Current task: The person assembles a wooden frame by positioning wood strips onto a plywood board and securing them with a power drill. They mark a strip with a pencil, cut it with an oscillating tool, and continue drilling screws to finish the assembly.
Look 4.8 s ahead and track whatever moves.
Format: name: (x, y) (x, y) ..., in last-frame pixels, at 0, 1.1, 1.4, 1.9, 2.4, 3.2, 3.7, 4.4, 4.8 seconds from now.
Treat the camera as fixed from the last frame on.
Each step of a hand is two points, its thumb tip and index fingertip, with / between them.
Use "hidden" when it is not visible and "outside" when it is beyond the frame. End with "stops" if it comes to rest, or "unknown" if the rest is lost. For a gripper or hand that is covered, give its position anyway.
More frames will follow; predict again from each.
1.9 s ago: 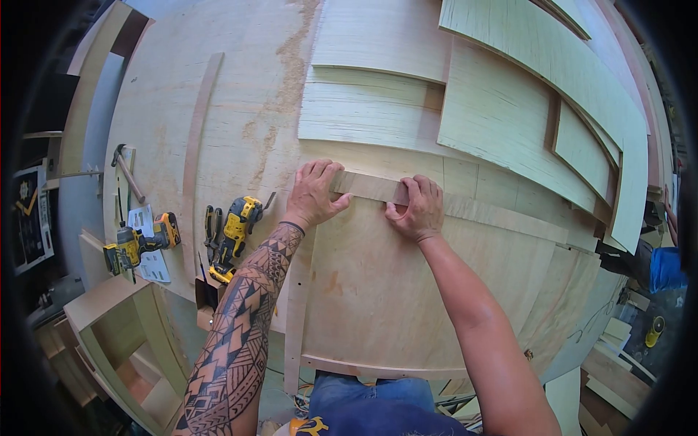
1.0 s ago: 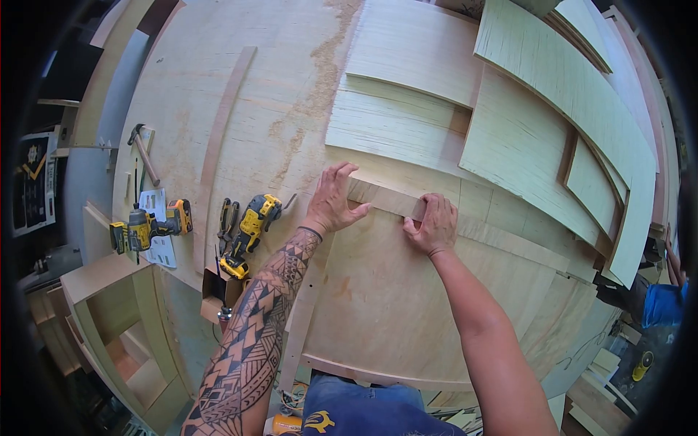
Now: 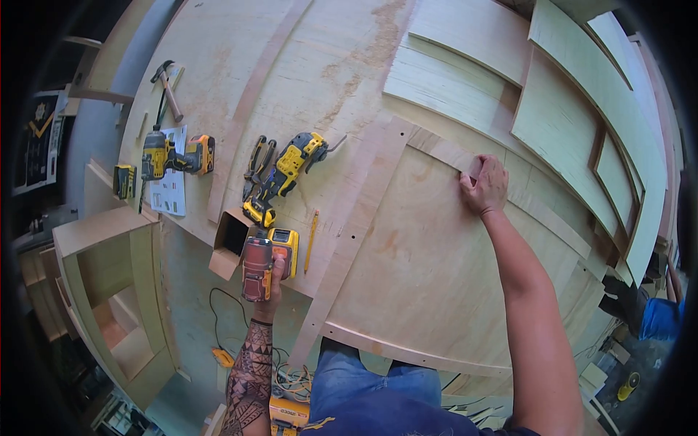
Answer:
red and yellow cordless drill: (263, 265) (403, 136) (448, 119) (439, 129) (387, 203) (421, 258) stops
wood strip with darker grain: (509, 195) (519, 194) (521, 196) (524, 198) (530, 199) (509, 195) (535, 209) (521, 199) (512, 194)
left hand: (282, 263)/(274, 251) (412, 156)/(396, 135) (446, 144)/(443, 124) (440, 152)/(432, 129) (400, 220)/(390, 192) (231, 234)/(226, 227) (224, 231)/(223, 222) (382, 174)/(371, 166) (445, 194)/(460, 180)
right hand: (466, 174)/(481, 158) (466, 177)/(482, 160) (468, 178)/(484, 160) (468, 177)/(484, 160) (467, 178)/(483, 160) (471, 165)/(481, 156) (493, 180)/(513, 168) (561, 231)/(573, 227) (561, 231)/(573, 227)

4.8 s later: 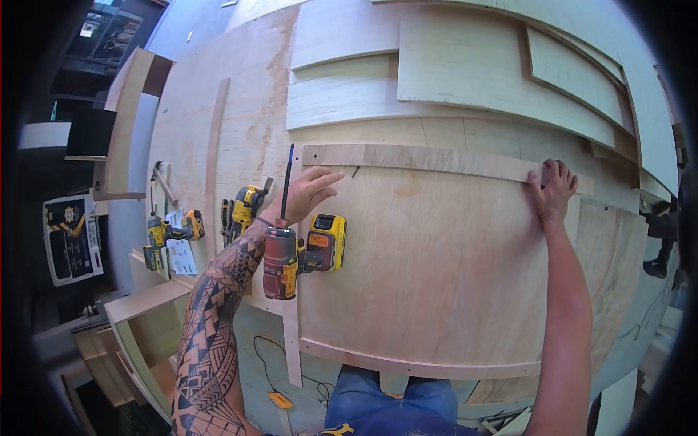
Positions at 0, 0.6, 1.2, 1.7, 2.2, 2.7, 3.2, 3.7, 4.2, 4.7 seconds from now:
red and yellow cordless drill: (294, 255) (294, 255) (294, 255) (294, 255) (291, 255) (349, 240) (593, 168) (605, 179) (619, 178) (634, 172)
wood strip with darker grain: (450, 161) (449, 161) (453, 160) (454, 161) (478, 164) (511, 169) (532, 174) (583, 185) (583, 185) (530, 175)
small black screw: (356, 172) (295, 143) (294, 140) (294, 141) (337, 127) (378, 116) (600, 177) (601, 192) (609, 193) (614, 194)
left hand: (333, 194)/(342, 175) (299, 141)/(301, 138) (289, 131)/(297, 140) (292, 135)/(294, 147) (265, 240)/(268, 207) (348, 248)/(334, 215) (570, 182)/(561, 171) (586, 191)/(576, 183) (602, 190)/(590, 181) (619, 186)/(604, 169)

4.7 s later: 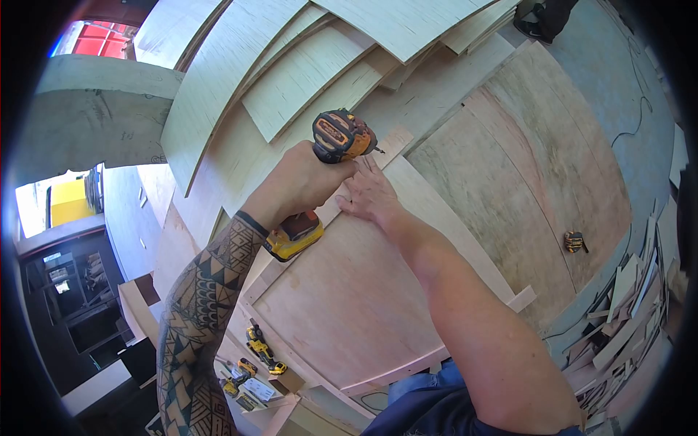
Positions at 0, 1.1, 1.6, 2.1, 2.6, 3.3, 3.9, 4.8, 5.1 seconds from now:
red and yellow cordless drill: (337, 145) (344, 147) (348, 150) (344, 151) (310, 357) (311, 366) stops
wood strip with darker grain: (327, 213) (332, 209) (395, 141) (251, 292) (313, 229) (305, 237) stops
left hand: (349, 168)/(332, 169) (357, 168)/(340, 176) (362, 172)/(347, 178) (361, 175)/(346, 187) (320, 349)/(316, 342) (283, 384)/(280, 384) (286, 383)/(285, 383) (242, 349)/(245, 344) (251, 322)/(259, 323)
right hand: (339, 197)/(343, 168) (337, 197)/(341, 167) (338, 200)/(340, 178) (341, 215)/(343, 192) (347, 192)/(345, 176) (307, 216)/(312, 198) (299, 254)/(289, 235) stops

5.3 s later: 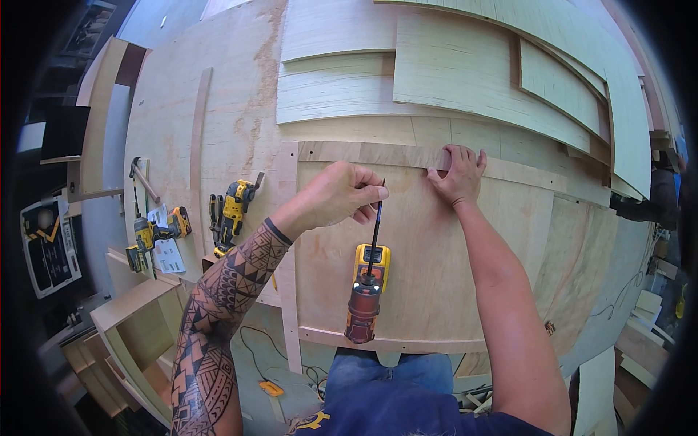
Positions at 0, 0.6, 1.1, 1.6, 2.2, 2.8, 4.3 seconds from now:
red and yellow cordless drill: (365, 296) (365, 296) (365, 296) (373, 287) (401, 194) (440, 152) (443, 164)
small black screw: (384, 184) (385, 187) (381, 189) (412, 179) (457, 159) (470, 155) hidden
left hand: (388, 190)/(380, 202) (385, 195)/(384, 208) (359, 209)/(370, 207) (379, 295)/(378, 275) (412, 208)/(406, 198) (452, 172)/(428, 158) (455, 181)/(435, 184)
right hand: (431, 170)/(448, 148) (431, 170)/(447, 149) (431, 170)/(447, 149) (441, 164)/(452, 145) (458, 155)/(462, 148) stops

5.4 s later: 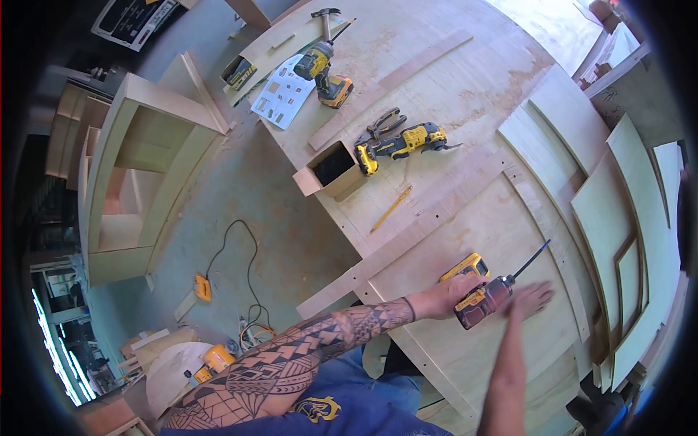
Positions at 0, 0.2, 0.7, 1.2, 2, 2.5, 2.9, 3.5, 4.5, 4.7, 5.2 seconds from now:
long plain wood strip: (387, 84) (387, 84) (384, 74) (473, 103) (514, 389) (521, 372) (520, 371) (514, 387) (509, 381) (511, 376) (505, 380)
yellow pencil: (390, 209) (390, 209) (390, 209) (390, 209) (390, 209) (390, 209) (390, 209) (390, 209) (339, 216) (386, 343) (498, 393)
left hand: (471, 310)/(490, 282) (418, 237)/(429, 220) (315, 133)/(308, 122) (357, 285)/(361, 270) (347, 373)/(345, 361) (382, 394)/(375, 378) (356, 395)/(362, 380) (385, 279)/(385, 272) (346, 234)/(341, 231) (376, 350)/(376, 347) (494, 396)/(496, 393)
right hand: (536, 284)/(551, 283) (480, 314)/(501, 311) (467, 316)/(494, 314) (497, 325)/(504, 321) (445, 428)/(468, 435) (463, 414)/(485, 419) (464, 415)/(481, 421) (437, 422)/(440, 421) (449, 420)/(460, 424) stops

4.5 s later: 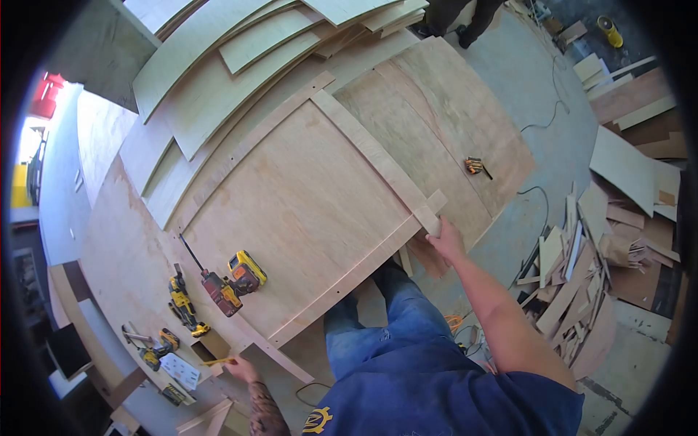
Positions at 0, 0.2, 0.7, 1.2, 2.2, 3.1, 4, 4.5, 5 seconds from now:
long plain wood strip: (385, 166) (381, 163) (390, 167) (397, 181) (399, 176) (399, 175) (400, 176) (399, 178) (376, 146)
yellow pencil: (218, 361) (281, 348) (340, 229) (363, 220) (418, 183) (418, 188) (416, 187) (415, 192) (316, 230)
left hand: (233, 354)/(234, 356) (299, 349)/(295, 349) (359, 221)/(355, 218) (383, 215)/(382, 215) (428, 196)/(428, 192) (426, 199)/(425, 195) (425, 200)/(423, 198) (423, 205)/(421, 202) (324, 241)/(321, 246)
right hand: (430, 237)/(443, 217) (430, 234)/(438, 216) (435, 234)/(442, 213) (432, 234)/(439, 215) (433, 232)/(441, 214) (432, 233)/(440, 214) (433, 235)/(440, 216) (433, 236)/(440, 217) (426, 204)/(429, 189)

